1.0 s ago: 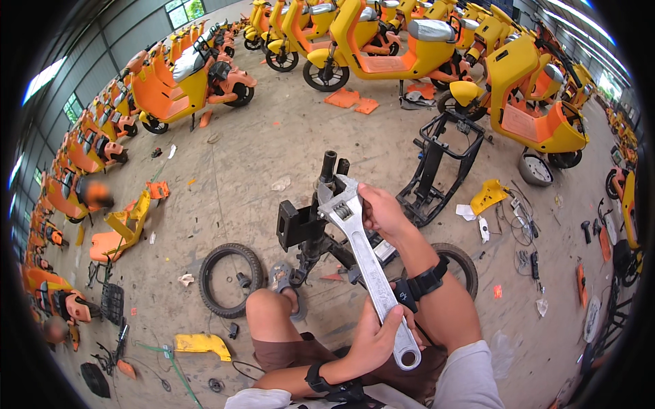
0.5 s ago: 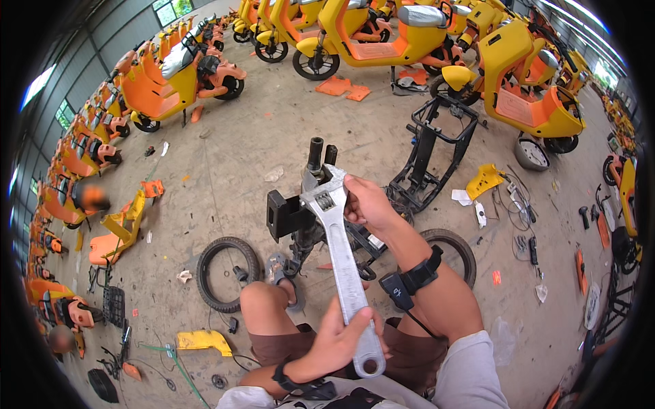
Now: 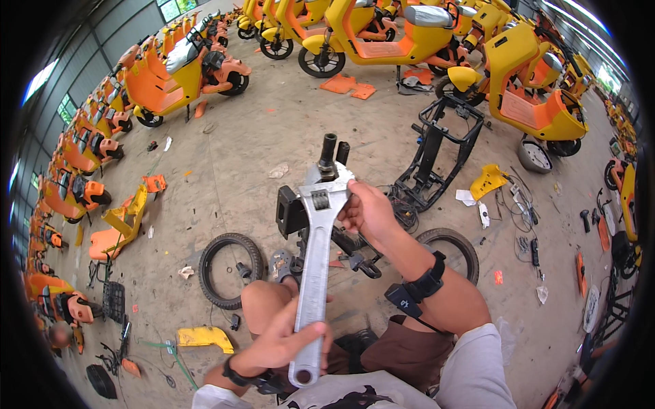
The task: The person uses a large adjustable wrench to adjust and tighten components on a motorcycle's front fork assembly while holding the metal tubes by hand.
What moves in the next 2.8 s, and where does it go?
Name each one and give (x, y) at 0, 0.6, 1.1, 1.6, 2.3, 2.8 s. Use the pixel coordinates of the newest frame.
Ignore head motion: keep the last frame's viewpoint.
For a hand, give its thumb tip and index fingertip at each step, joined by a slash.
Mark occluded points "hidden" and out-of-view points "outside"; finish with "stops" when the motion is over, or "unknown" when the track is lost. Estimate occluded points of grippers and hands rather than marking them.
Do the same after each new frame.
large silver adjustable wrench: (316, 268) (384, 240) (396, 236) (399, 233) (383, 242) (352, 265)
left hand: (325, 327)/(331, 298) (397, 305)/(391, 286) (309, 206)/(285, 191) (311, 207)/(291, 194) stops
right hand: (353, 181)/(341, 194) (371, 239)/(374, 224) (377, 235)/(383, 215) (373, 233)/(380, 207) (357, 230)/(362, 211) (328, 233)/(337, 233)

